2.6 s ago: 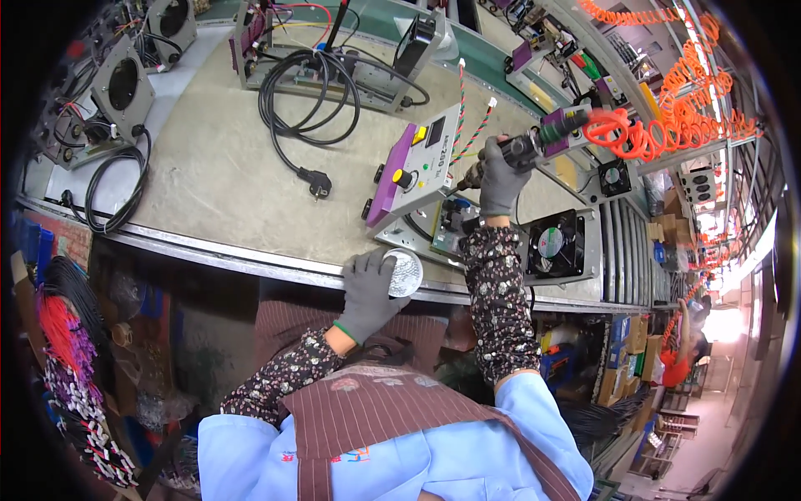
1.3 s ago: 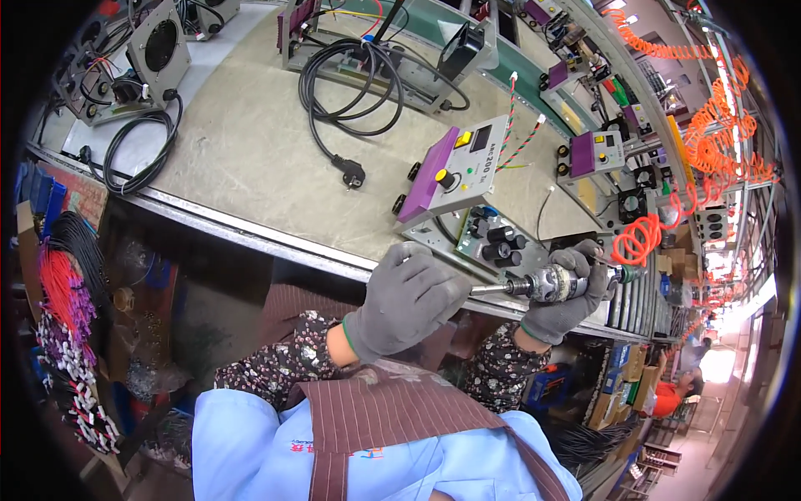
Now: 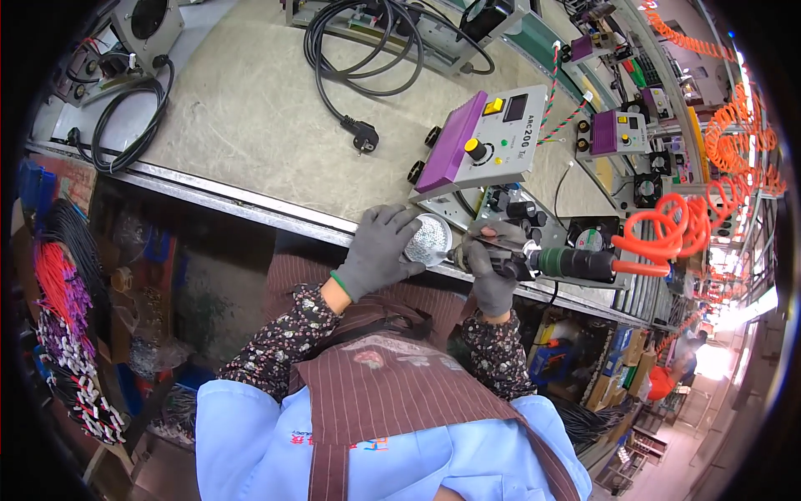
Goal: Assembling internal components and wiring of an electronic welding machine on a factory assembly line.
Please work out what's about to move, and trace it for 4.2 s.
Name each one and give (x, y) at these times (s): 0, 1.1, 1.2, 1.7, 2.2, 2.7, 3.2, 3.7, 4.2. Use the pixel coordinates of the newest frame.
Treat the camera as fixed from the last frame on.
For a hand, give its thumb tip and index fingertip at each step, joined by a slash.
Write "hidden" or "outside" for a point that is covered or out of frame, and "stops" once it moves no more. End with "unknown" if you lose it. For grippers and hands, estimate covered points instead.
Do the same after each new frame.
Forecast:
pneumatic screwdriver with orange coiled hose: (532, 261) (591, 153) (587, 150) (588, 146) (561, 260) (536, 247) (523, 263) (540, 239) (521, 276)
right hand: (471, 246)/(489, 226) (548, 136)/(567, 130) (546, 134)/(563, 129) (544, 130)/(558, 127) (509, 237)/(530, 217) (480, 233)/(498, 217) (461, 248)/(476, 231) (497, 219)/(515, 211) (460, 254)/(478, 241)

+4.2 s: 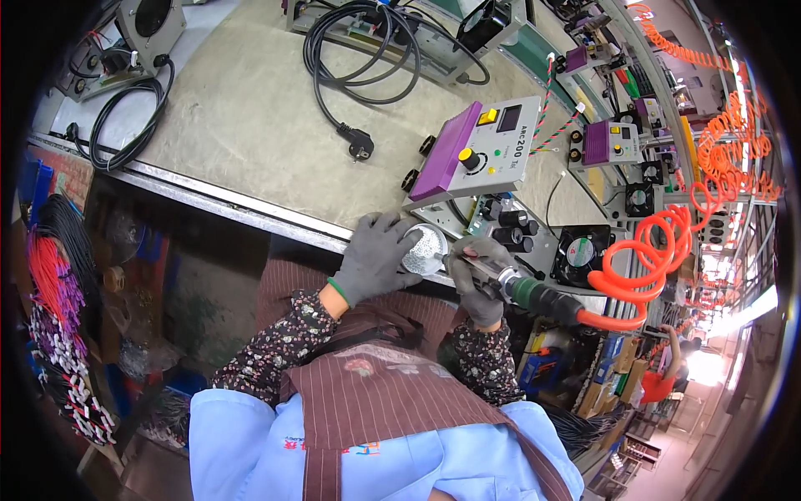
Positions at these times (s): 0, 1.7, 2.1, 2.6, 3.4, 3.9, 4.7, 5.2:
pneumatic screwdriver with orange coiled hose: (513, 286) (592, 211) (586, 209) (626, 300) (588, 307) (586, 288) (467, 201) (461, 211)
small round dish of screws: (423, 249) (408, 252) (401, 248) (430, 252) (421, 250) stops
left hand: (415, 276)/(419, 233) (408, 279)/(413, 237) (406, 275)/(409, 235) (433, 276)/(443, 252) (522, 309)/(533, 306) (381, 230)/(381, 230) (351, 219)/(361, 200) (350, 220)/(360, 201)
right hand: (453, 264)/(470, 250) (569, 188)/(579, 187) (566, 190)/(572, 188) (662, 319)/(666, 306) (632, 309)/(634, 294) (580, 284)/(593, 265) (389, 202)/(405, 173) (387, 211)/(402, 186)

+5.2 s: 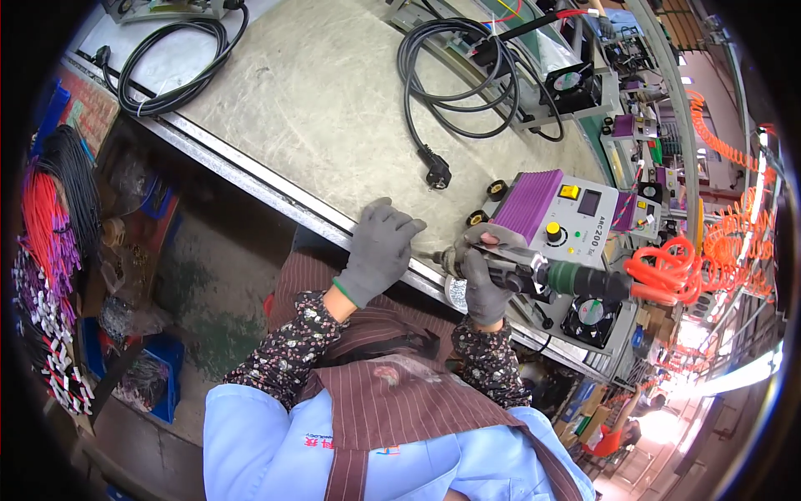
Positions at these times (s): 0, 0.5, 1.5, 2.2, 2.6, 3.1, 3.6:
pneumatic screwdriver with orange coiled hose: (531, 272) (648, 332) (610, 276) (582, 390) (548, 366) hidden hidden
small round dish of screws: (459, 291) (459, 291) (462, 285) (447, 277) (396, 235) (348, 158) (357, 166)
thin black fan wire with white connector: (578, 247) (578, 247) (578, 247) (578, 247) (578, 247) (578, 247) (562, 216)
left hand: (405, 240)/(422, 226) (442, 291)/(451, 253) (447, 306)/(460, 262) (434, 295)/(448, 250) (390, 254)/(388, 204) (356, 182)/(326, 128) (355, 180)/(306, 138)
right hand: (462, 252)/(484, 234) (633, 298)/(648, 296) (596, 254)/(604, 254) (584, 378)/(586, 381) (552, 358)/(558, 363) (625, 336)/(631, 336) (564, 215)/(564, 213)

